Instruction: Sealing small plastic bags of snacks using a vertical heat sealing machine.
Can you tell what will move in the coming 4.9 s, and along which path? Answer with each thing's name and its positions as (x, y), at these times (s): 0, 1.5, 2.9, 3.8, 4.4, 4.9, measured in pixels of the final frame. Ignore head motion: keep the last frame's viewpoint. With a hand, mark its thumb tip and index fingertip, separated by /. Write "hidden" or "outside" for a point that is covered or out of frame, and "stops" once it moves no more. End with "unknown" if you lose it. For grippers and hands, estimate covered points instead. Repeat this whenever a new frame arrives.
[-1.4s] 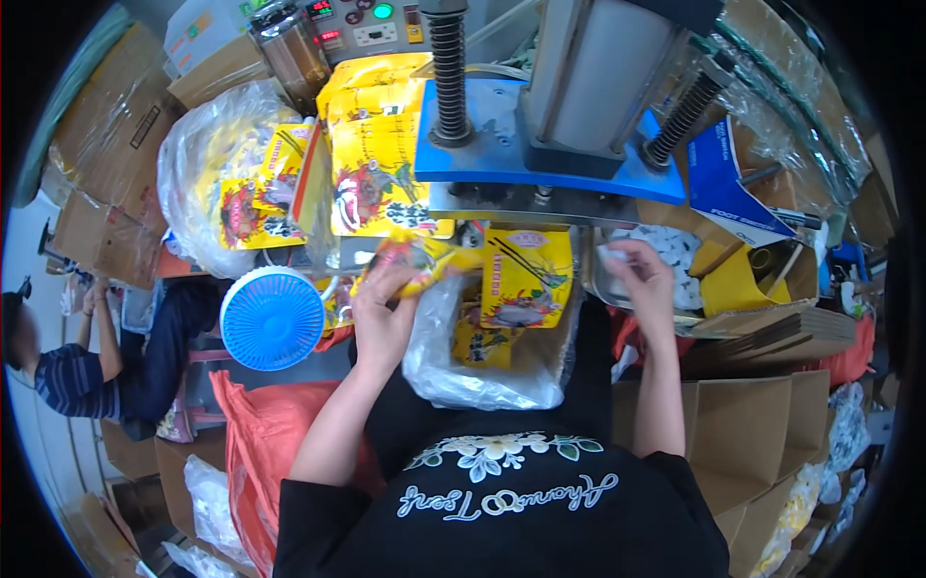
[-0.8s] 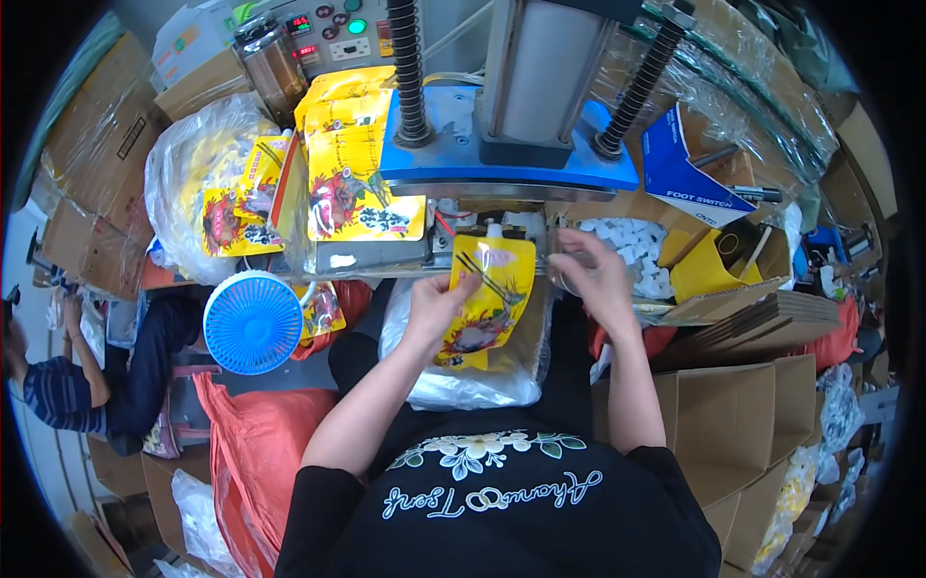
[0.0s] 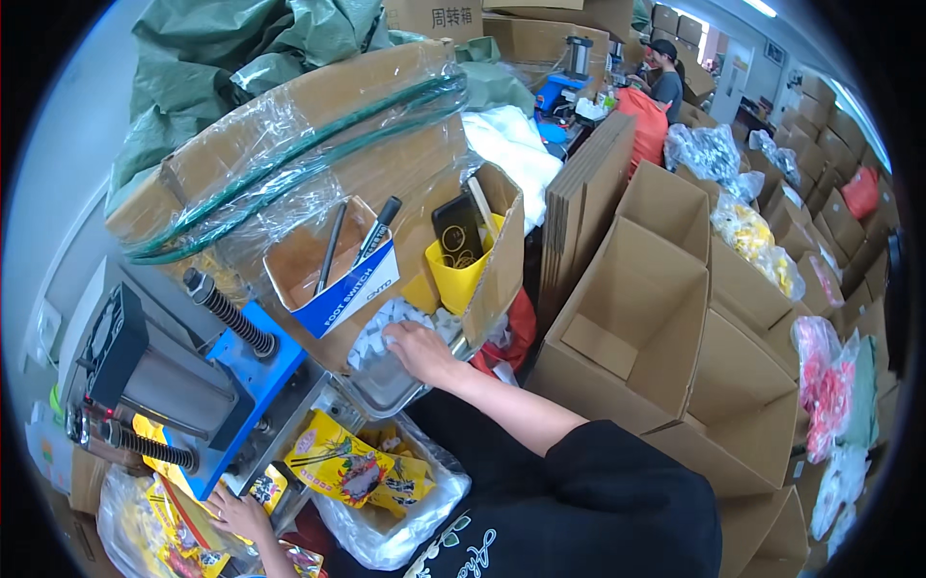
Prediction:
yellow snack pouch: (249, 500) (352, 454) hidden hidden hidden hidden
yellow snack pouch: hidden hidden (370, 471) (334, 453) hidden hidden
yellow snack pouch: hidden hidden (242, 481) (261, 499) (361, 489) (354, 466)
white plastic spout: hidden hidden hidden hidden (364, 461) (305, 426)
left hand: (237, 498)/(209, 480) (323, 459)/(329, 454) (359, 487)/(367, 494) (290, 508)/(257, 499) (365, 502)/(358, 496) (333, 463)/(345, 463)
right hand: (392, 348)/(390, 337) (421, 357)/(426, 346) (361, 462)/(343, 423) (384, 351)/(375, 338) (368, 464)/(362, 451) (370, 392)/(360, 377)

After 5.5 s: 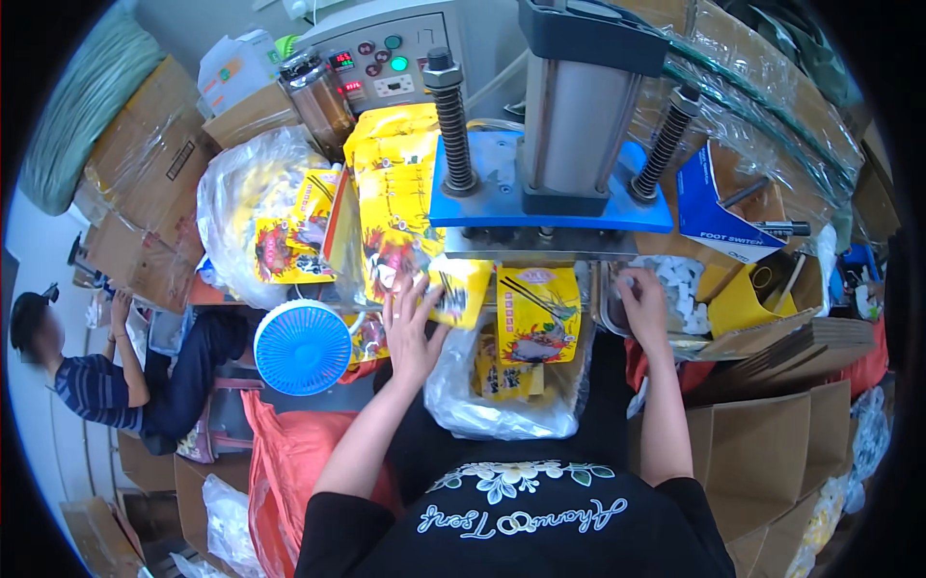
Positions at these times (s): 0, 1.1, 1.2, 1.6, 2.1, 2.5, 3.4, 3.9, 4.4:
yellow snack pouch: (430, 275) (521, 321) (517, 320) (525, 307) hidden hidden hidden hidden hidden
yellow snack pouch: hidden hidden hidden (409, 268) (532, 362) (535, 323) (531, 311) hidden hidden
yellow snack pouch: hidden hidden hidden hidden hidden (416, 231) (481, 309) (530, 330) (541, 307)
white plastic spout: hidden hidden hidden hidden (546, 337) (533, 253) hidden hidden hidden
white plastic spout: hidden hidden hidden hidden hidden hidden (605, 295) (535, 264) hidden
left hand: (447, 322)/(439, 289) (503, 293)/(506, 296) (494, 293)/(497, 296) (407, 304)/(402, 284) (511, 366)/(506, 363) (521, 297)/(524, 307) (474, 334)/(472, 325) (519, 313)/(522, 323) (479, 280)/(459, 262)
right hand: (622, 282)/(625, 273) (632, 272)/(637, 261) (625, 265)/(629, 255) (623, 290)/(630, 276) (547, 347)/(552, 328) (667, 282)/(678, 268) (609, 301)/(608, 290) (610, 283)/(612, 265) (627, 276)/(629, 269)

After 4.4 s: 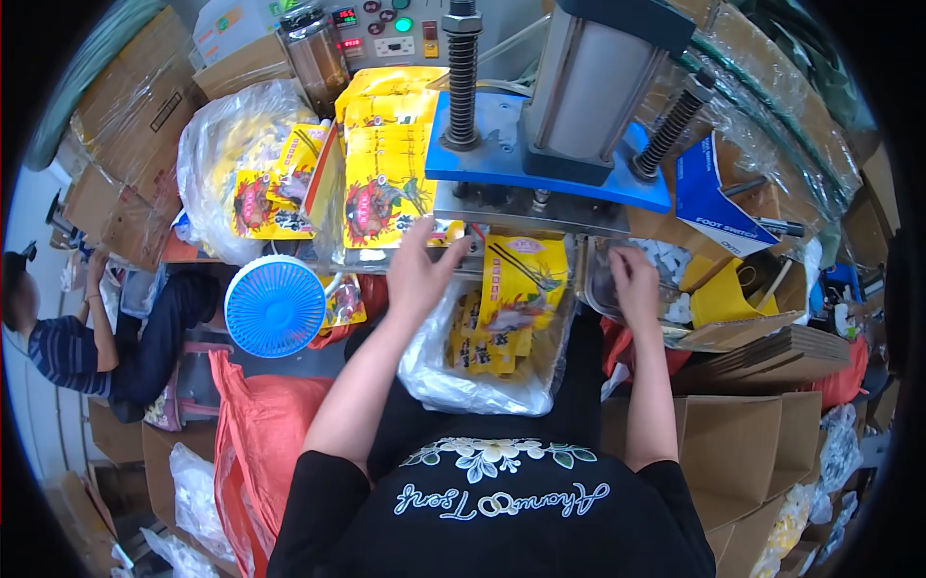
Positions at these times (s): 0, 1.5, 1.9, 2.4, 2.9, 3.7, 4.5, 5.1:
yellow snack pouch: hidden (401, 203) (454, 280) (511, 316) (515, 287) hidden hidden hidden
yellow snack pouch: hidden hidden hidden hidden (393, 202) (510, 333) (523, 277) hidden
yellow snack pouch: hidden hidden hidden hidden hidden (400, 195) (399, 200) (490, 302)
white plastic spout: hidden (627, 275) (584, 275) (526, 255) hidden hidden hidden hidden
white plastic spout: hidden hidden hidden hidden (619, 267) (533, 306) hidden hidden
left hand: (462, 249)/(443, 229) (441, 263)/(421, 222) (443, 305)/(442, 298) (496, 304)/(496, 309) (471, 252)/(459, 232) (495, 331)/(494, 331) (436, 264)/(417, 223) (470, 320)/(469, 316)
right hand: (612, 258)/(614, 252) (625, 278)/(635, 262) (590, 282)/(586, 268) (568, 280)/(571, 253) (623, 268)/(627, 257) (531, 318)/(529, 299) (631, 262)/(639, 250) (589, 287)/(590, 276)

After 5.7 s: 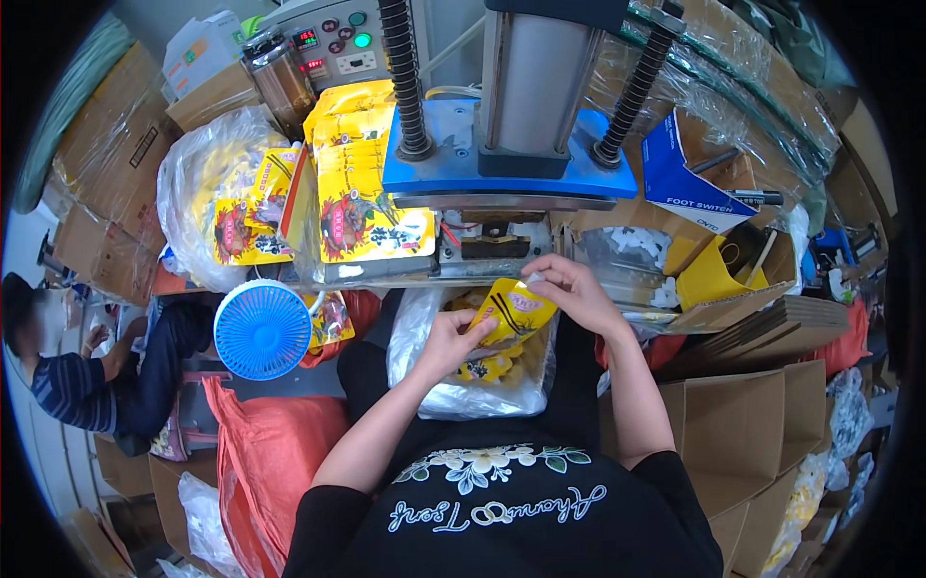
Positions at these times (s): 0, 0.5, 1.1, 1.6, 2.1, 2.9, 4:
yellow snack pouch: (508, 314) (497, 296) (506, 286) hidden hidden hidden hidden
yellow snack pouch: hidden (371, 214) (387, 251) (484, 331) (503, 293) (494, 287) hidden
yellow snack pouch: hidden hidden hidden hidden (374, 207) (433, 281) (502, 279)
white plastic spout: hidden hidden (630, 262) (513, 302) hidden hidden hidden
white plastic spout: hidden hidden hidden hidden (615, 249) (563, 266) hidden
left hand: (492, 321)/(491, 329) (481, 276)/(490, 284) (375, 281)/(373, 270) (476, 338)/(474, 335) (487, 269)/(494, 280) (420, 306)/(420, 299) (411, 277)/(393, 243)
right hand: (532, 290)/(526, 272) (623, 244)/(631, 232) (631, 263)/(628, 250) (518, 308)/(511, 291) (606, 242)/(609, 233) (568, 277)/(570, 258) (623, 269)/(623, 253)

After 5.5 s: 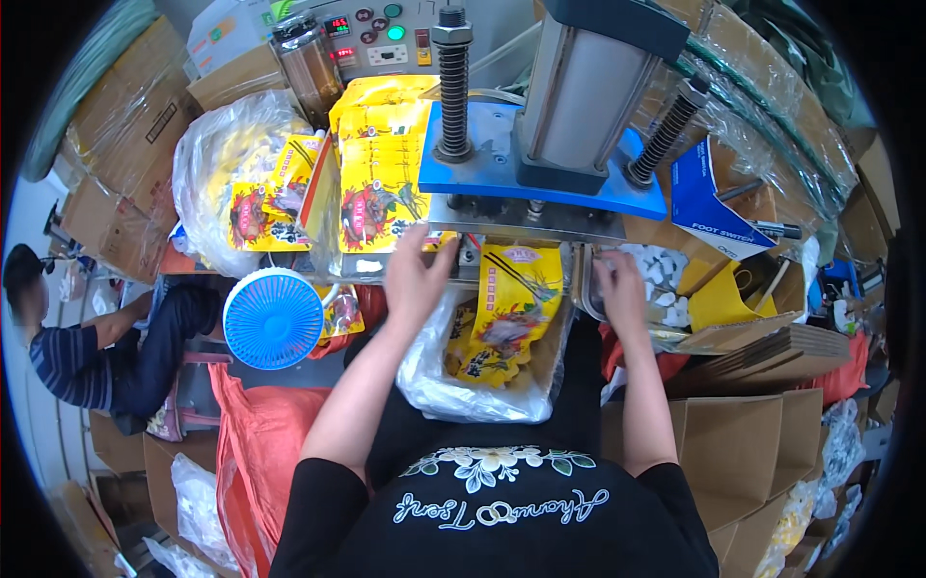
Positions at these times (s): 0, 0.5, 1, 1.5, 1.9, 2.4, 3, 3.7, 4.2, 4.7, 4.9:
yellow snack pouch: (391, 202) (443, 260) (507, 335) (517, 302) (519, 293) hidden hidden hidden hidden hidden hidden
yellow snack pouch: hidden hidden hidden (392, 204) (407, 254) (498, 336) (518, 302) (516, 293) hidden hidden hidden
yellow snack pouch: hidden hidden hidden hidden hidden hidden (392, 204) (450, 288) (506, 317) (520, 289) (520, 289)
yellow snack pouch: hidden hidden hidden hidden hidden hidden hidden hidden hidden (391, 201) (405, 241)
white plastic spout: hidden (638, 279) (529, 311) hidden hidden hidden hidden hidden hidden hidden hidden
white plastic spout: hidden hidden hidden (631, 280) (620, 275) (532, 318) hidden hidden hidden hidden hidden
white plastic spout: hidden hidden hidden hidden hidden hidden (619, 266) (562, 281) (517, 253) hidden hidden
left hand: (455, 250)/(438, 231) (420, 283)/(422, 277) (486, 342)/(485, 341) (502, 277)/(507, 286) (409, 288)/(404, 265) (481, 346)/(480, 339) (500, 275)/(507, 285) (446, 314)/(440, 307) (499, 305)/(498, 315) (469, 250)/(457, 240) (424, 291)/(411, 252)
right hand: (602, 262)/(607, 256) (649, 273)/(636, 264) (533, 317)/(530, 299) (644, 262)/(632, 252) (634, 275)/(626, 257) (533, 320)/(527, 308) (636, 268)/(623, 261) (564, 294)/(564, 272) (579, 290)/(584, 257) (614, 292)/(623, 276) (620, 284)/(629, 270)

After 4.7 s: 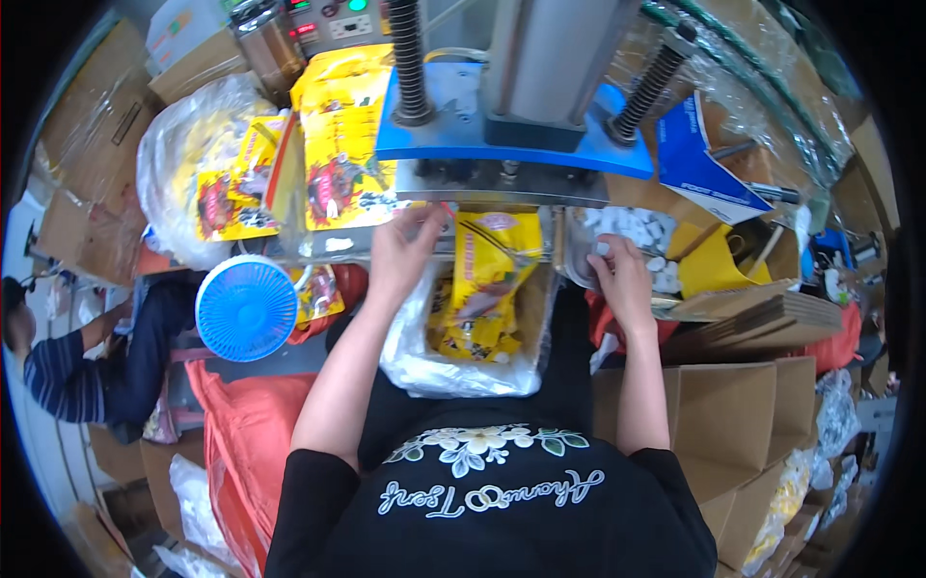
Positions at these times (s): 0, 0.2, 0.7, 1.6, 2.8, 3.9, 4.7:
yellow snack pouch: (357, 178) (375, 218) (429, 284) (491, 271) hidden hidden hidden
yellow snack pouch: hidden hidden hidden (361, 181) (489, 312) (497, 262) hidden
yellow snack pouch: hidden hidden hidden hidden (361, 177) (359, 181) (493, 315)
white plastic spout: (602, 249) (609, 240) (522, 276) hidden hidden hidden hidden
white plastic spout: hidden hidden hidden hidden hidden (602, 262) (512, 287)
left hand: (442, 222)/(429, 213) (398, 269)/(382, 229) (442, 310)/(443, 300) (453, 233)/(458, 237) (468, 318)/(462, 314) (402, 238)/(376, 200) (471, 324)/(470, 323)
right hand: (599, 259)/(607, 242) (604, 250)/(614, 235) (541, 278)/(537, 265) (610, 242)/(625, 230) (527, 295)/(520, 288) (599, 263)/(597, 250) (515, 302)/(507, 278)

